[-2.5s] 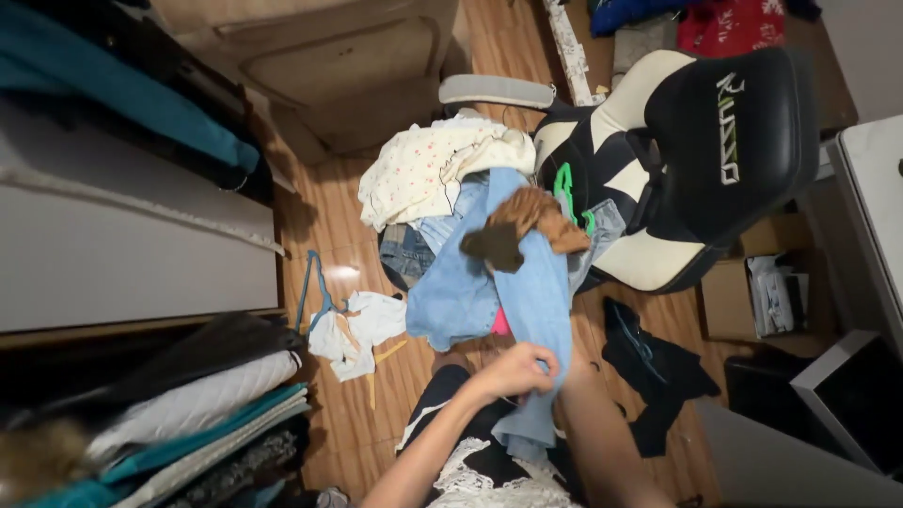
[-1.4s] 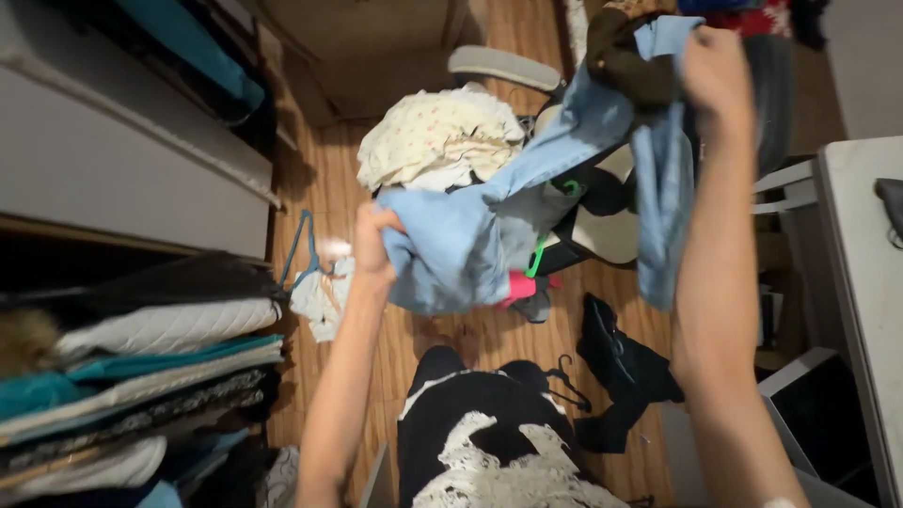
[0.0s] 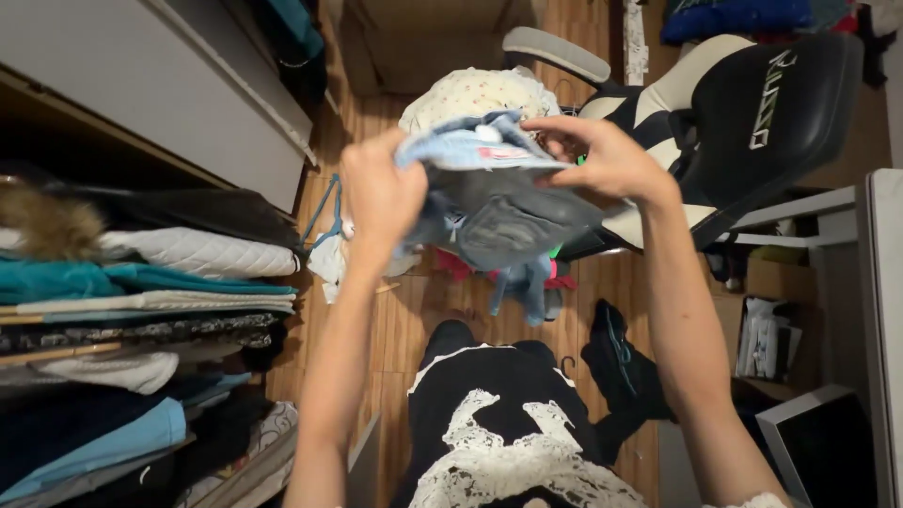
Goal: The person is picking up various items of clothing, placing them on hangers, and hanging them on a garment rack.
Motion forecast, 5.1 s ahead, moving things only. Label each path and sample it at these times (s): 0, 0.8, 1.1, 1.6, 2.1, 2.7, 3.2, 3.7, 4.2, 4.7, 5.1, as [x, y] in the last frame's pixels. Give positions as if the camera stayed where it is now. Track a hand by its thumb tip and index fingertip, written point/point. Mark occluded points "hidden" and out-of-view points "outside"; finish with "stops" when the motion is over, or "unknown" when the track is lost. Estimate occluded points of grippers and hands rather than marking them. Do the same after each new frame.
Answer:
light blue jeans: [487, 198] [389, 151] [304, 173] [190, 211] [229, 208] outside [311, 128] [413, 120] outside outside outside
left hand: [409, 158]/[414, 146] [201, 218]/[195, 193] [41, 234]/[21, 214] outside outside outside outside [376, 87]/[377, 78] outside outside outside
right hand: [541, 194]/[522, 135] [513, 18]/outside unknown

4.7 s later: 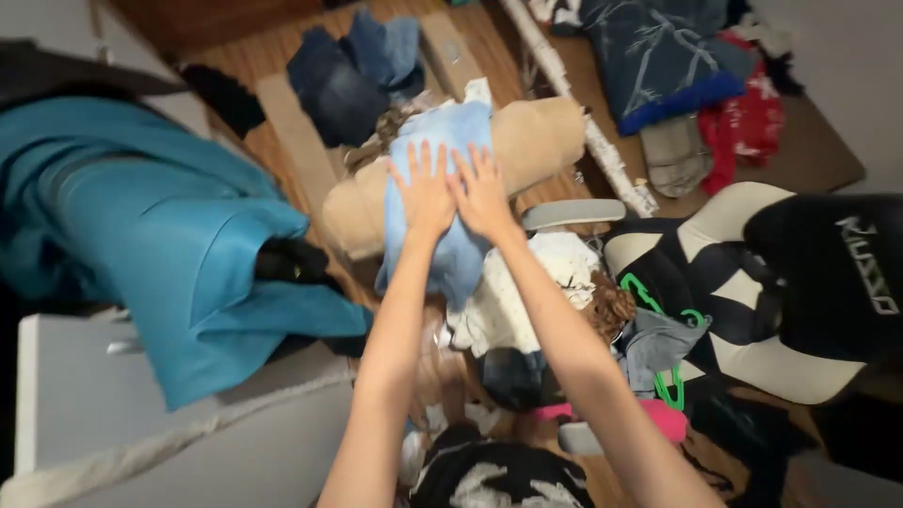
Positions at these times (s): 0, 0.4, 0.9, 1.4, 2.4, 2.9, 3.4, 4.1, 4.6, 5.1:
light blue jeans: [437, 190] [435, 220] [449, 215] stops
teal zip jacket: [155, 247] [155, 247] [178, 209] [196, 197] [283, 245] [337, 205] [590, 312] [688, 381] [577, 377] [699, 427]
black leather jacket: [71, 78] [71, 78] [71, 78] [71, 78] [39, 100] outside [610, 94] outside [860, 418] [860, 418]
left hand: [453, 181]/[441, 151] [422, 280]/[411, 260] [231, 322]/[95, 286] [232, 311]/[120, 261] [93, 179]/[32, 207] [117, 215]/[88, 188] [498, 385]/[494, 310] [706, 356]/[722, 325] [573, 414]/[584, 392] [864, 424]/[901, 405]
right hand: [450, 186]/[455, 159] [439, 257]/[439, 220] [217, 256]/[228, 239] [247, 230]/[264, 237] [204, 153]/[196, 183] [308, 290]/[307, 273] [545, 453]/[578, 429] [805, 474]/[848, 491] [650, 499]/outside outside

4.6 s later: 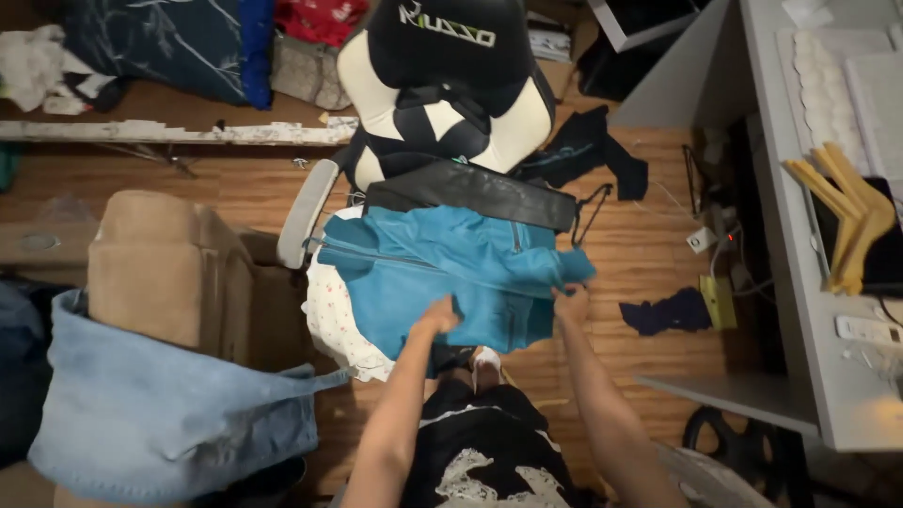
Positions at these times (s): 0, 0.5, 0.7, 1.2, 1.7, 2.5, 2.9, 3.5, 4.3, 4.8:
teal zip jacket: [451, 275] [488, 247] [478, 263] [487, 231] [567, 249] [435, 191] [511, 180] [854, 190] [651, 303] [617, 340]
left hand: [460, 316]/[451, 293] [502, 153]/[498, 118] [542, 91]/[529, 82] [399, 185]/[351, 186] [468, 231]/[480, 226] [411, 124]/[354, 92] [509, 64]/[495, 3] [836, 0]/outside [688, 282]/[699, 262] [680, 324]/[686, 333]
right hand: [550, 284]/[568, 279] [573, 134]/[607, 112] [487, 246]/[538, 154] [523, 181]/[535, 138] [810, 181]/[768, 153] [624, 191]/[713, 167] [540, 160]/[543, 119] outside [750, 270]/[734, 250] [700, 354]/[698, 355]

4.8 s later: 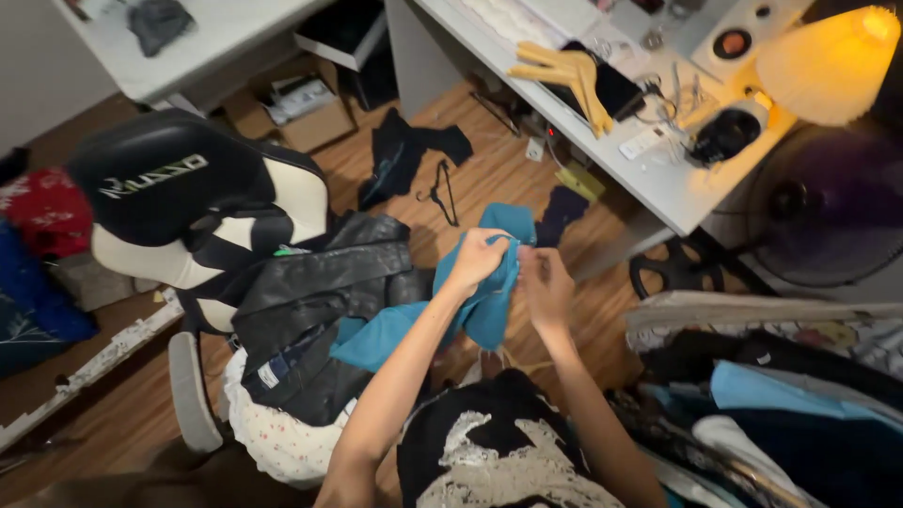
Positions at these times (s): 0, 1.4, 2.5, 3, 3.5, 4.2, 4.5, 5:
teal zip jacket: [473, 289] [539, 242] [524, 191] [534, 182] [475, 60] outside [407, 3] [376, 51]
wooden hanger: [578, 71] [578, 71] [578, 71] [578, 71] [577, 68] outside [447, 3] [442, 44]
left hand: [503, 242]/[511, 245] [605, 164]/[598, 162] [492, 181]/[478, 192] [486, 189]/[484, 189] [480, 72]/[476, 53] outside outside outside
right hand: [525, 254]/[528, 254] [559, 277]/[551, 287] [535, 179]/[530, 163] [585, 129]/[585, 117] [572, 79]/[594, 71] outside [459, 6]/outside [451, 52]/[446, 40]

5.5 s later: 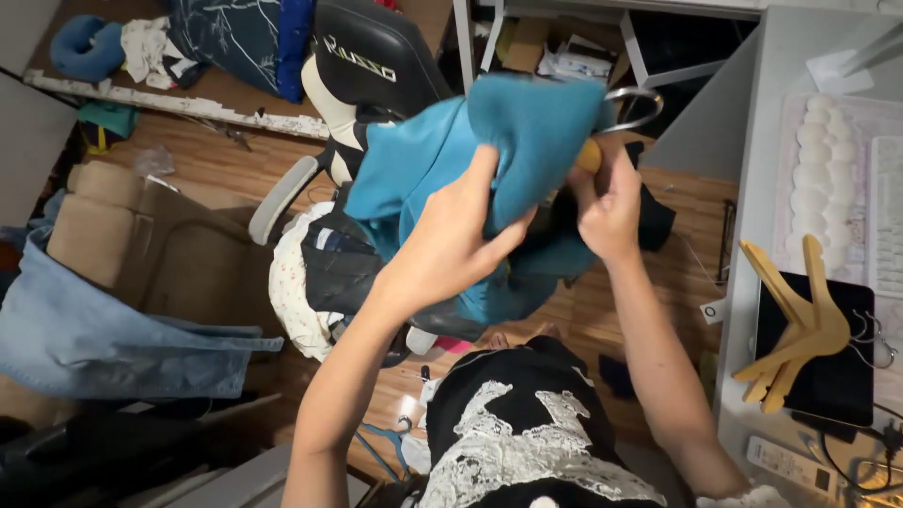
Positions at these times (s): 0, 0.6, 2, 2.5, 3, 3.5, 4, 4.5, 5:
teal zip jacket: [473, 183] [464, 198] [342, 343] [384, 359] [379, 374] [417, 381] [398, 445] [427, 414] [431, 469]
wooden hanger: [587, 155] [547, 161] [304, 324] [332, 349] [328, 369] [407, 347] [416, 399] [421, 332] [346, 351]
left hand: [526, 214]/[502, 156] [440, 191]/[449, 151] [312, 419]/[273, 397] [334, 469]/[302, 454] [354, 429]/[322, 415] [404, 427]/[367, 407] outside [397, 487]/[389, 477] [424, 470]/[411, 472]
right hand: [569, 166]/[575, 143] [603, 157]/[622, 133] [458, 328]/[436, 311] [412, 229]/[398, 220] [385, 326]/[328, 297] [440, 335]/[391, 324] [436, 364]/[415, 368] [439, 317]/[429, 320] [376, 358]/[377, 364]

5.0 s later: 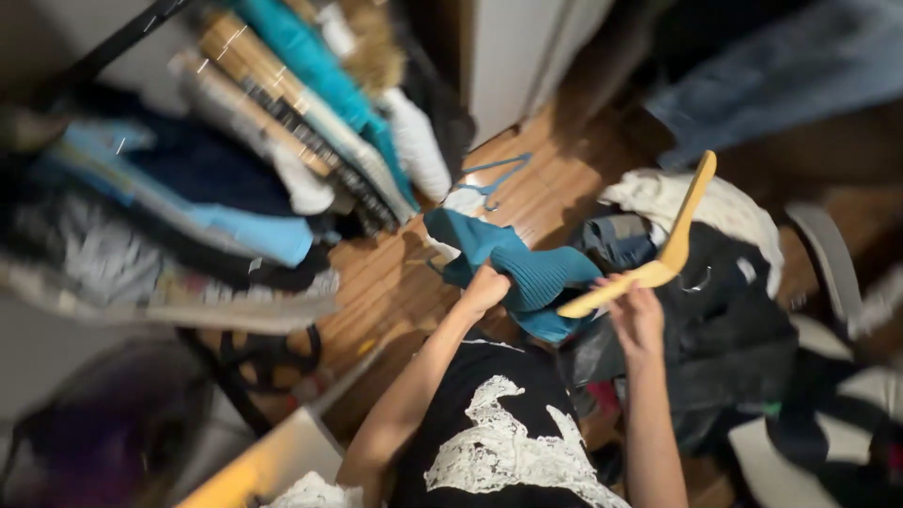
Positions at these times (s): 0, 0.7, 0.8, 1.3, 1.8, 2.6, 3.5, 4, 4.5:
teal zip jacket: [515, 275] [466, 322] [471, 335] [470, 344] [441, 317] [441, 316] [409, 442] [422, 467] outside
wooden hanger: [666, 265] [750, 350] [750, 349] hidden hidden hidden hidden hidden hidden
left hand: [518, 269]/[524, 257] [411, 347]/[422, 330] [419, 354]/[427, 338] [424, 342]/[424, 322] [362, 328]/[346, 312] [371, 351]/[365, 342] outside outside outside
right hand: [635, 284]/[623, 277] [725, 335]/[707, 336] [703, 332]/[698, 330] [508, 350]/[490, 280] [467, 278]/[464, 275] [451, 275]/[441, 260] [425, 379]/[386, 368] [413, 388]/[387, 384] [397, 444]/[365, 453]

